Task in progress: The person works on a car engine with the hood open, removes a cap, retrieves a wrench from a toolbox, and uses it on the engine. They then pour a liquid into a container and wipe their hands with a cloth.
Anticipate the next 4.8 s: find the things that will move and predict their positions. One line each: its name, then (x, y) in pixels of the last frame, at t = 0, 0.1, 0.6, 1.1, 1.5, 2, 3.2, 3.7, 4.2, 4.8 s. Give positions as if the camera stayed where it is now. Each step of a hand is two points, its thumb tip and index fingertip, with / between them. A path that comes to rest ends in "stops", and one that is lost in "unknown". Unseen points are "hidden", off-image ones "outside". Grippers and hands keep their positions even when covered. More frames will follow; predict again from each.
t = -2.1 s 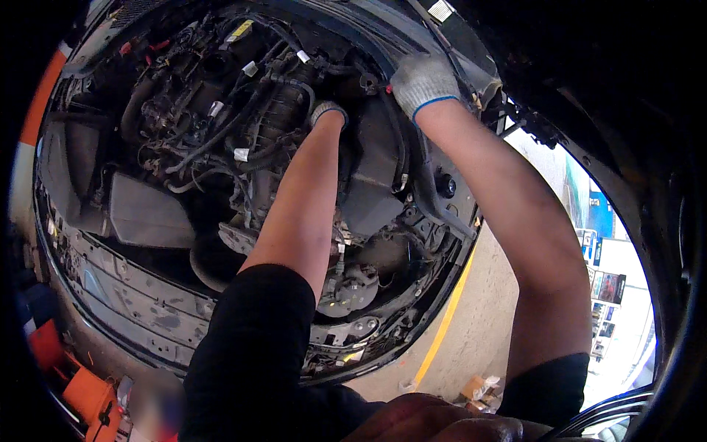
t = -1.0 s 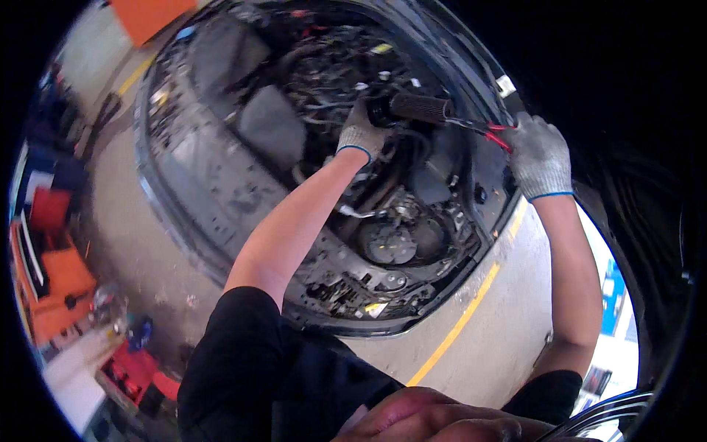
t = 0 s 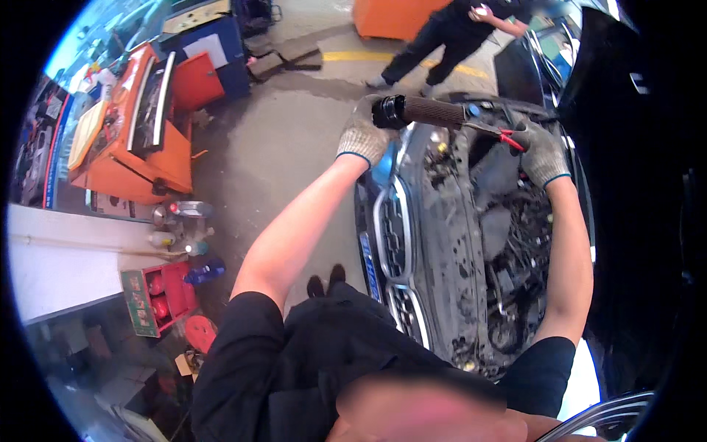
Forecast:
black oil filter cap: (388, 112) (357, 82) (266, 4) outside outside outside outside outside outside outside
brown oil filter cartridge: (433, 112) (396, 72) outside outside outside outside outside stops
red-handled pliers: (500, 135) (469, 90) outside outside outside outside outside outside outside outside
left hand: (401, 137)/(385, 105) (366, 100)/(347, 74) (277, 10)/(260, 1) outside outside outside outside outside outside outside
right hand: (525, 151)/(517, 146) (494, 100)/(486, 97) outside outside outside outside outside outside outside outside

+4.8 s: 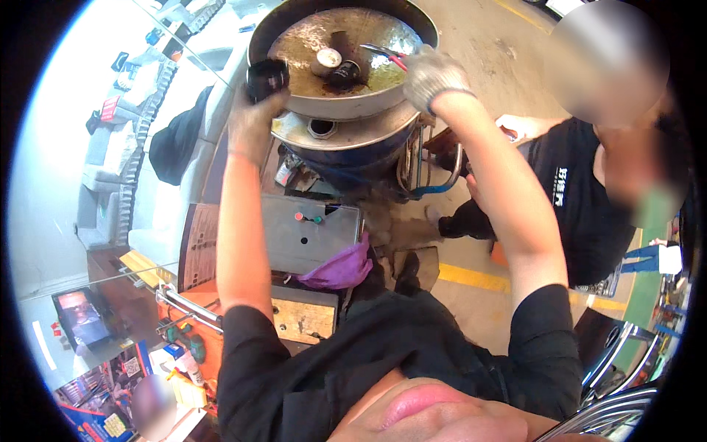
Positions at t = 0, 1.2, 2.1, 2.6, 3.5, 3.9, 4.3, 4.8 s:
black oil filter cap: (267, 80) (338, 277) (332, 267) (334, 275) (318, 355) (257, 386) (214, 367) (216, 369)
brown oil filter cartridge: (341, 43) (347, 38) (357, 35) (361, 61) hidden hidden hidden hidden
red-handled pliers: (390, 55) (371, 38) (395, 44) (402, 44) (399, 320) (356, 358) (249, 361) (211, 356)
left hand: (281, 93)/(273, 75) (355, 291)/(342, 271) (347, 282)/(340, 261) (350, 290)/(341, 268) (338, 354)/(315, 339) (270, 379)/(256, 377) (223, 360)/(215, 362) (227, 365)/(214, 367)
right hand: (414, 75)/(412, 65) (386, 46)/(390, 43) (419, 56)/(418, 53) (414, 57)/(420, 56) (407, 330)/(401, 325) (363, 363)/(365, 360) (263, 364)/(254, 358) (222, 354)/(212, 350)

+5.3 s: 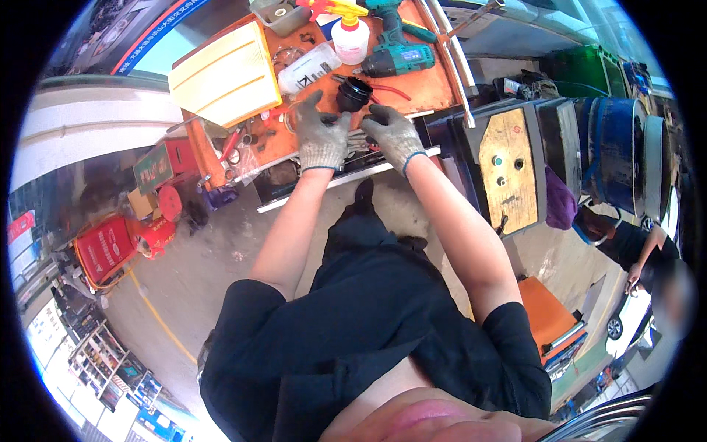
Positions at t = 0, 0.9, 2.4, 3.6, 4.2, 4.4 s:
pair of grey work gloves: hidden hidden (452, 204) (358, 171) (321, 111) (322, 114)
left hand: (344, 116)/(320, 97) (487, 221)/(495, 202) (439, 210)/(448, 191) (353, 165)/(362, 154) (299, 112)/(278, 102) (356, 143)/(351, 140)
right hand: (365, 124)/(375, 110) (504, 170)/(488, 177) (453, 190)/(441, 179) (373, 184)/(360, 167) (425, 209)/(413, 202) (427, 258)/(425, 256)

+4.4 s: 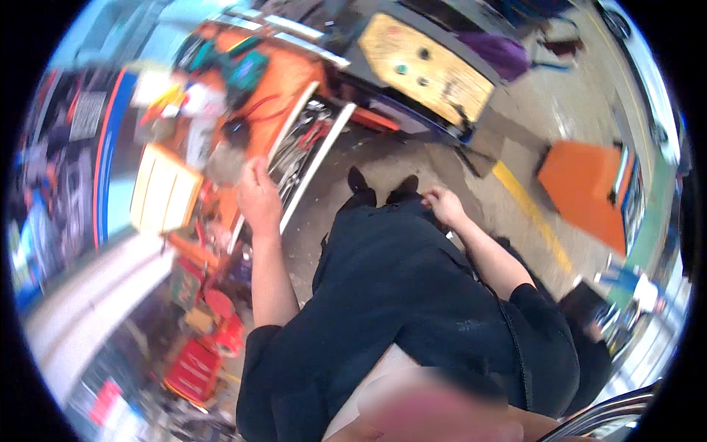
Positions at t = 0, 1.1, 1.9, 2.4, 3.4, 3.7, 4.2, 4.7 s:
white paper tissues: hidden hidden (452, 296) (493, 255) (507, 276) (517, 265) (474, 315) (477, 293)
left hand: (264, 162)/(263, 162) (455, 206)/(460, 201) (464, 292)/(468, 286) (496, 260)/(490, 258) (522, 267)/(522, 269) (534, 263)/(530, 269) (495, 312)/(484, 315) (490, 294)/(492, 290)
right hand: (424, 198)/(422, 198) (427, 259)/(428, 256) (461, 313)/(461, 305) (414, 258)/(417, 255) (478, 286)/(477, 280) (458, 310)/(462, 303) (467, 324)/(473, 314) (391, 312)/(393, 310)

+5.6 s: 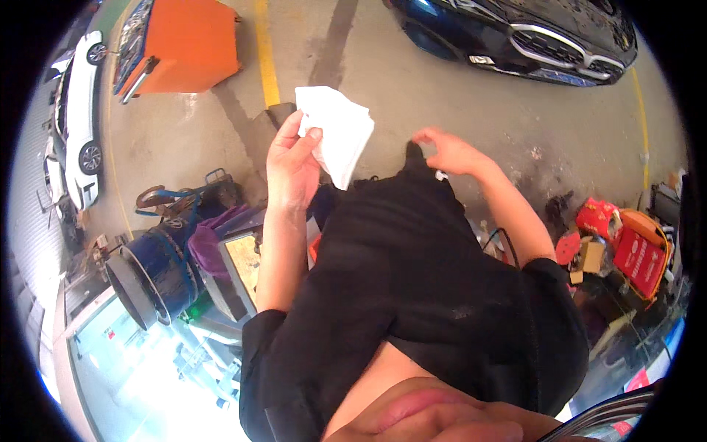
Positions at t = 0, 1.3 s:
white paper tissues: (336, 129) (269, 135)
left hand: (317, 130)/(315, 106) (226, 181)/(215, 180)
right hand: (426, 165)/(414, 139) (342, 120)/(331, 92)

